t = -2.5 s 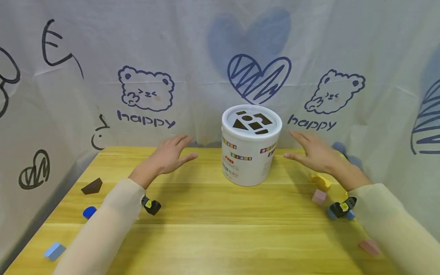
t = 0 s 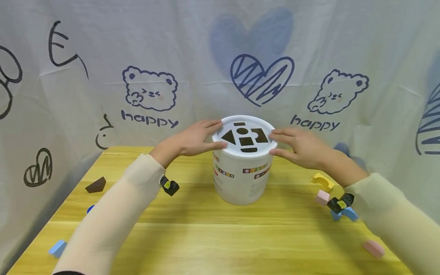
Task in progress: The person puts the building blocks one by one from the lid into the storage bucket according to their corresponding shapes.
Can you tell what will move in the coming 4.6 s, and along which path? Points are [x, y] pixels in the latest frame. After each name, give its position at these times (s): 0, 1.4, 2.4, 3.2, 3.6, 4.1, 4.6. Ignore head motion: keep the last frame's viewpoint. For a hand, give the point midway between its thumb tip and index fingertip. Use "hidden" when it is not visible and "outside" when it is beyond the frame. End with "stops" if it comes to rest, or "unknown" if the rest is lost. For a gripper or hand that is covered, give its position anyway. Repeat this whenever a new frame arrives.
white shape-sorter bucket: [242, 161] hidden [233, 172] stops
pink cube block: [322, 198] [322, 198] [322, 198] [322, 198] [323, 198] [317, 197] [308, 177]
right hand: [266, 144] [265, 158] [310, 174] [320, 190] [316, 193] [309, 191] [302, 175]

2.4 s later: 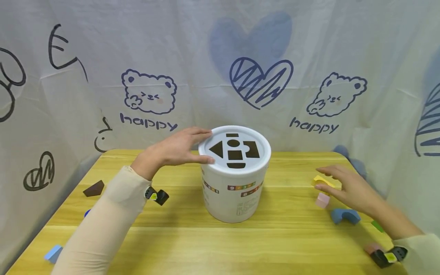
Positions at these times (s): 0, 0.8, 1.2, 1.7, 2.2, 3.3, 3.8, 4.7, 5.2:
pink cube block: [322, 200] [322, 200] [323, 200] [317, 199] [308, 180] [251, 144] [236, 148] hidden hidden
right hand: [310, 176] [320, 192] [316, 195] [309, 194] [302, 177] [247, 143] [234, 148] [244, 151] [276, 147]

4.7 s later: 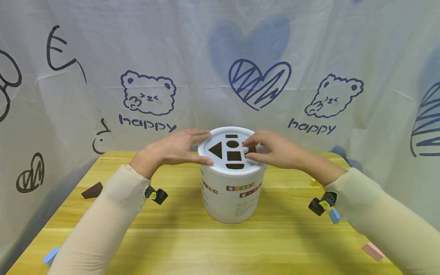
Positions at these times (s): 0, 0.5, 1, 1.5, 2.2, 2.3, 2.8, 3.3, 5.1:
yellow arch block: [315, 183] [315, 183] [315, 183] [315, 183] [315, 183] [322, 183] [316, 189] [309, 187] [275, 136]
right hand: [243, 152] [275, 148] [298, 158] [307, 169] [311, 181] [310, 182] [305, 187] [299, 183] [267, 141]

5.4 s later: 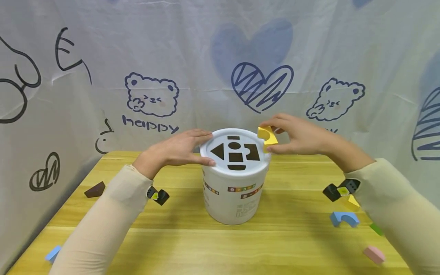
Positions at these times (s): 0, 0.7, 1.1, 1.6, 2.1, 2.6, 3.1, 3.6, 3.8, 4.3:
yellow arch block: [267, 137] [254, 145] [252, 150] hidden hidden hidden hidden hidden hidden hidden
right hand: [260, 139] [247, 145] [245, 150] [251, 145] [277, 146] [308, 158] [330, 175] [340, 190] [341, 193] [340, 198]

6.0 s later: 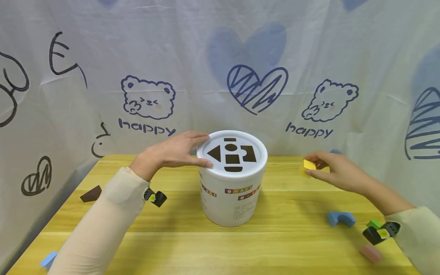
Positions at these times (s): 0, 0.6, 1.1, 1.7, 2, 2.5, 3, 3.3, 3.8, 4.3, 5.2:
yellow cube block: [308, 167] [283, 152] [253, 147] [234, 150] [233, 155] hidden hidden hidden hidden hidden hidden
right hand: [298, 165] [276, 152] [248, 146] [230, 149] [227, 154] [229, 156] [253, 150] [271, 151] [306, 157] [333, 171] [363, 206]

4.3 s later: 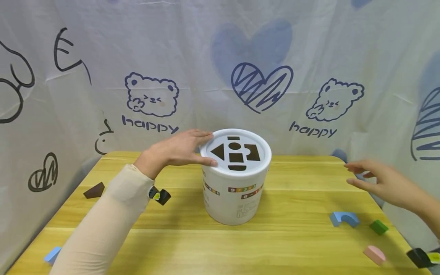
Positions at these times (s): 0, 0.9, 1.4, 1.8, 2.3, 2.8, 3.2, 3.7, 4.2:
green rectangular block: [379, 227] [379, 227] [379, 227] [379, 226] [377, 223] [364, 205] [347, 191] [327, 170] [301, 151]
right hand: [338, 171] [368, 208] [367, 217] [367, 219] [366, 214] [351, 199] [336, 184] [317, 165] [290, 146]

